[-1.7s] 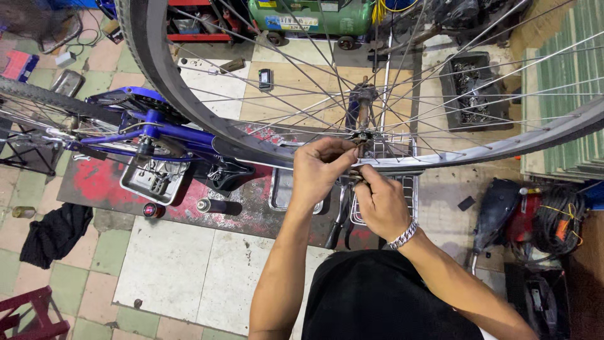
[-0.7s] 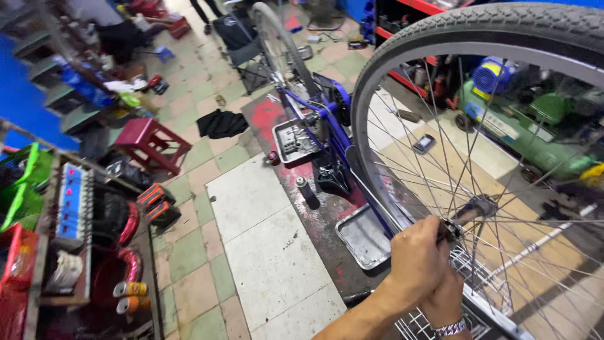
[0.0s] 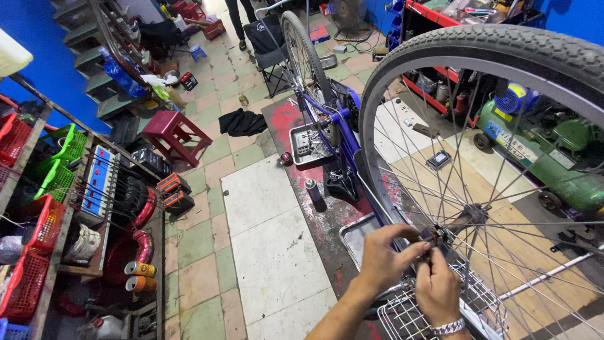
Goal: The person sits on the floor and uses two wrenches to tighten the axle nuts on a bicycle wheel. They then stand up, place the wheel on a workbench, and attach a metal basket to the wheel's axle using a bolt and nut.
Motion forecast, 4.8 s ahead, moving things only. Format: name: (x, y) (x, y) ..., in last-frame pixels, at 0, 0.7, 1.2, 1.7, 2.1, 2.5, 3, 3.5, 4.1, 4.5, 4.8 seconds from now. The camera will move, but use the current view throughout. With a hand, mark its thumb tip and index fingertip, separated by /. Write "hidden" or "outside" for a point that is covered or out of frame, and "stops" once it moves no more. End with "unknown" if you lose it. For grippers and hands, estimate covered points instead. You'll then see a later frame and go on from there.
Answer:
thin silver fender stay with looped end: (379, 210) (386, 211) (386, 199) (389, 199) (386, 194) (386, 194) (391, 193) (388, 193) (395, 201) stops
flat metal basket support strut: (425, 257) (436, 259) (439, 259) (438, 260) (430, 260) (427, 261) (429, 260) (426, 258) (432, 262) (429, 268) (429, 268)
left hand: (424, 246)/(418, 234) (427, 245)/(422, 231) (431, 235)/(427, 220) (424, 232)/(424, 209) (412, 229)/(414, 222) (415, 229)/(413, 222) (426, 236)/(425, 229) (416, 230)/(419, 223) (415, 218)/(412, 196) (421, 274)/(425, 258) (433, 286)/(438, 268)
right hand: (423, 259)/(423, 249) (433, 265)/(430, 257) (433, 267)/(432, 262) (443, 262)/(437, 258) (441, 265)/(435, 261) (439, 268)/(436, 261) (439, 265)/(433, 258) (440, 267)/(431, 264) (441, 271)/(442, 260) (449, 284)/(423, 266) (448, 287)/(426, 274)

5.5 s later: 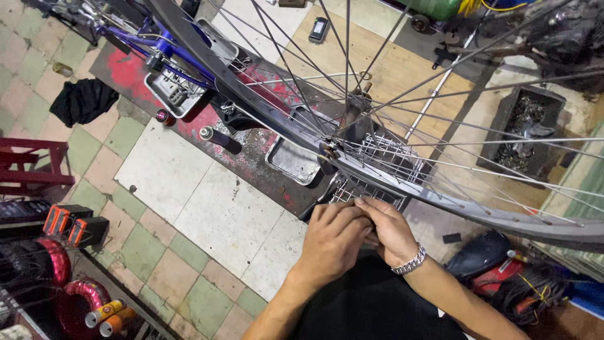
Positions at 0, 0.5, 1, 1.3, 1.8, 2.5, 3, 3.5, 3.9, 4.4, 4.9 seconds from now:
thin silver fender stay with looped end: (278, 132) (278, 132) (277, 137) (280, 136) (283, 134) (283, 145) (278, 142) (271, 149) (270, 151) (265, 147) (284, 145)
left hand: (365, 232)/(367, 222) (316, 180)/(309, 165) (321, 173)/(315, 161) (319, 167)/(321, 165) (320, 165)/(321, 163) (319, 167)/(322, 166) (316, 169)/(320, 175) (320, 175)/(315, 178) (320, 175)/(314, 177) (322, 178)/(309, 177) (323, 166)/(321, 176)
right hand: (363, 201)/(354, 206) (349, 180)/(347, 173) (336, 178)/(343, 171) (339, 175)/(343, 171) (343, 176)/(344, 176) (341, 180)/(341, 178) (339, 181)/(342, 179) (338, 182)/(341, 178) (339, 181)/(343, 177) (340, 179)/(343, 174) (348, 183)/(347, 181)

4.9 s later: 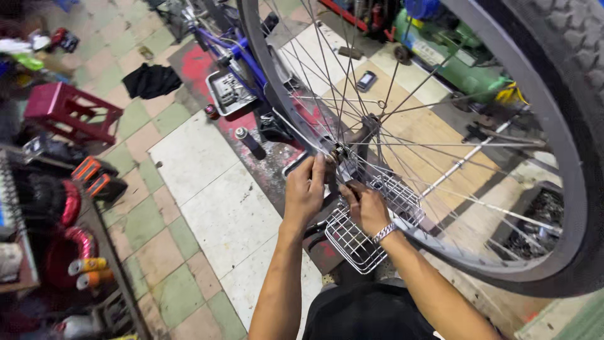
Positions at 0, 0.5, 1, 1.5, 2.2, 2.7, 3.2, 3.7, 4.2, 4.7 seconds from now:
left hand: (326, 157)/(323, 167) (332, 156)/(331, 160) (334, 163)/(325, 154) (328, 161)/(321, 154) (328, 166)/(320, 161) (330, 160)/(330, 164) (329, 158)/(327, 161) (333, 164)/(327, 159) (333, 160)/(330, 165) (331, 155)/(338, 175)
right hand: (344, 187)/(344, 188) (348, 188)/(348, 191) (345, 187)/(344, 162) (336, 196)/(342, 157) (345, 195)/(348, 168) (349, 202)/(351, 181) (347, 202)/(349, 178) stops

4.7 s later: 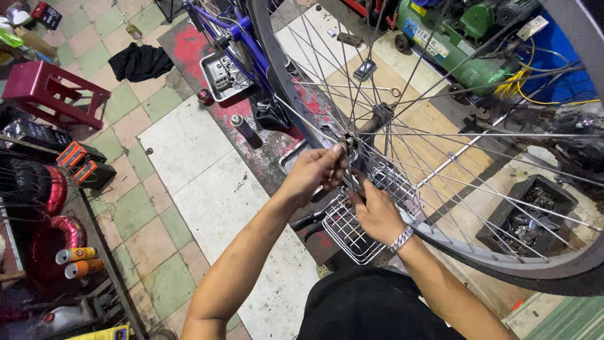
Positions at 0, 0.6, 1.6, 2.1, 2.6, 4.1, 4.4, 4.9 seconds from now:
thin silver fender stay with looped end: (344, 86) (344, 86) (344, 86) (344, 86) (344, 86) (357, 82) (348, 78) (344, 81)
left hand: (338, 145)/(344, 167) (341, 150)/(339, 161) (373, 230)/(360, 233) (578, 226)/(559, 212) (468, 163)/(461, 162) (430, 109)/(420, 113) (427, 94)/(413, 100) (419, 76)/(409, 75)
right hand: (350, 192)/(353, 169) (350, 195)/(354, 170) (433, 276)/(420, 274) (540, 213)/(512, 207) (497, 151)/(475, 154) (420, 104)/(415, 107) (425, 101)/(416, 105) (421, 104)/(412, 105)

